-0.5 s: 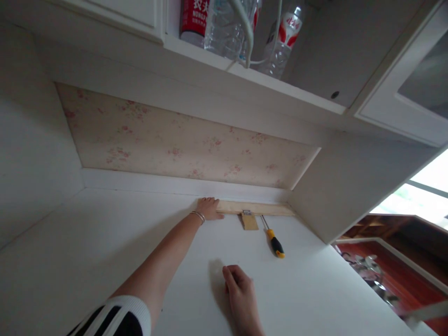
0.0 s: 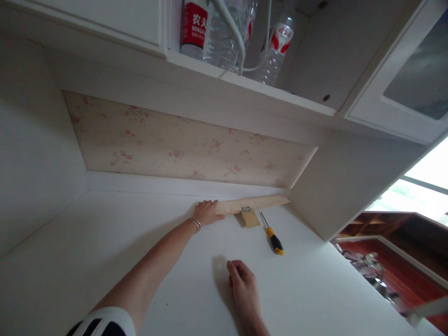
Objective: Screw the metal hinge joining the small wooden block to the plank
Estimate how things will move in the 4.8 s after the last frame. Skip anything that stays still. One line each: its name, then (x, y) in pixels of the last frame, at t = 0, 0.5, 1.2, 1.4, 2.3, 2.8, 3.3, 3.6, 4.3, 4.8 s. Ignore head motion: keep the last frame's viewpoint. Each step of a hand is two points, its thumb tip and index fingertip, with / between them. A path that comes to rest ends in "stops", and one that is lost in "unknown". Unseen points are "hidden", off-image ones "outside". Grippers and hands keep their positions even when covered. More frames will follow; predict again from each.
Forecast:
wooden plank with hinged block: (246, 205) (229, 196) (175, 243) (176, 248) (167, 251) (171, 246) (170, 248) (168, 252) stops
yellow and black screwdriver: (272, 235) (272, 235) (272, 235) (272, 235) (272, 235) (273, 234) (257, 243) (239, 253) (188, 248) (183, 247)
left hand: (224, 218)/(218, 206) (192, 213)/(187, 197) (107, 271)/(116, 240) (111, 274)/(120, 245) (135, 280)/(135, 272) (157, 270)/(158, 271) (153, 277)/(156, 274) (151, 285)/(153, 281) (151, 274)/(151, 285) (151, 273)/(150, 285)
right hand: (229, 262)/(227, 275) (230, 264)/(228, 277) (237, 261)/(233, 269) (237, 262)/(233, 268) (235, 257)/(234, 263) (263, 232)/(272, 234) unknown

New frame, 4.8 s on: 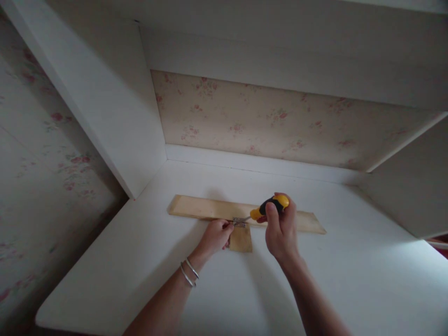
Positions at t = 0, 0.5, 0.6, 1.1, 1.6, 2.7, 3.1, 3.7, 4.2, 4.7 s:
yellow and black screwdriver: (262, 211) (250, 202) (249, 202) (254, 196) (256, 201) (257, 201) (255, 204) (256, 199) (258, 205) (257, 204)
right hand: (270, 206)/(275, 195) (253, 198)/(254, 178) (249, 195)/(249, 179) (254, 194)/(256, 173) (252, 198)/(251, 184) (255, 195)/(255, 178) (253, 200)/(251, 182) (251, 197)/(252, 183) (256, 197)/(258, 185) (256, 199)/(261, 186)

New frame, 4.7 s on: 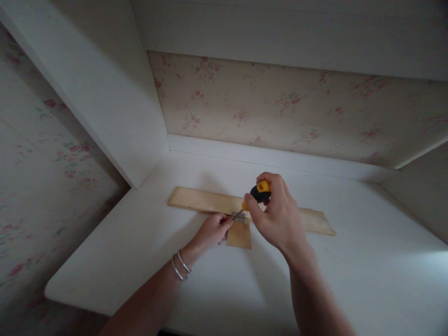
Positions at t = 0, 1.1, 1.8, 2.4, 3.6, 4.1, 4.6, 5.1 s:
yellow and black screwdriver: (250, 202) (250, 202) (250, 204) (251, 205) (243, 200) (241, 199) stops
right hand: (251, 195)/(258, 181) (254, 194)/(259, 181) (253, 195)/(259, 182) (253, 192)/(262, 185) (237, 195)/(252, 182) (240, 198)/(240, 187) (240, 189)/(245, 186) (238, 196)/(245, 184)

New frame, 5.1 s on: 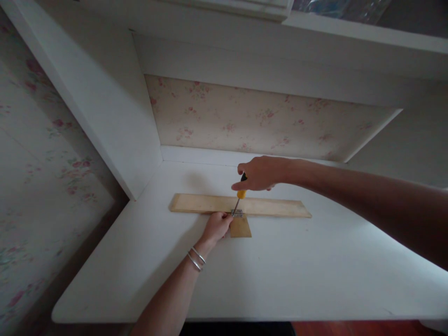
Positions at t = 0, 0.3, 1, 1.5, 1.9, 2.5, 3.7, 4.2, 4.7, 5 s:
right hand: (241, 190)/(244, 181) (243, 193)/(241, 178) (237, 190)/(236, 183) (239, 190)/(235, 183) (238, 185)/(242, 179) (235, 186)/(241, 177) (240, 186)/(233, 176) (237, 183)/(237, 180) (238, 183)/(232, 177) (240, 183)/(230, 175)

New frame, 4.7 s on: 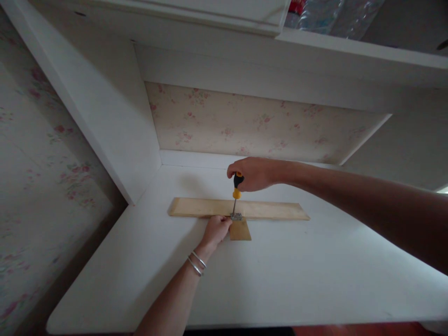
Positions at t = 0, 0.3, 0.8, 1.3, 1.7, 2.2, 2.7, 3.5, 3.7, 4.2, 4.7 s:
right hand: (237, 187)/(231, 180) (239, 186)/(229, 179) (238, 186)/(237, 183) (238, 185)/(236, 180) (234, 181)/(235, 177) (242, 187)/(234, 178) (238, 186)/(237, 182) (243, 183)/(239, 180) (240, 183)/(240, 177) (244, 185)/(240, 183) (243, 186)/(241, 182)

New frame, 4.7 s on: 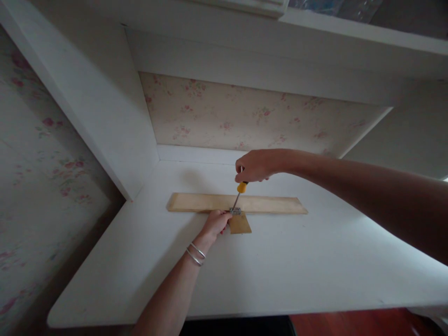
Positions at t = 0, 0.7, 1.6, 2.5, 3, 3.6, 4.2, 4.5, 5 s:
yellow and black screwdriver: (242, 186) (245, 187) (245, 187) (241, 182) (240, 179) (242, 183) (253, 171) (278, 185) (288, 227)
right hand: (242, 180)/(241, 177) (239, 179)/(244, 176) (233, 175)/(240, 176) (238, 172)/(242, 173) (243, 173)/(237, 167) (239, 175)/(242, 173) (270, 165)/(257, 166) (289, 190)/(288, 181) (302, 235)/(301, 228)

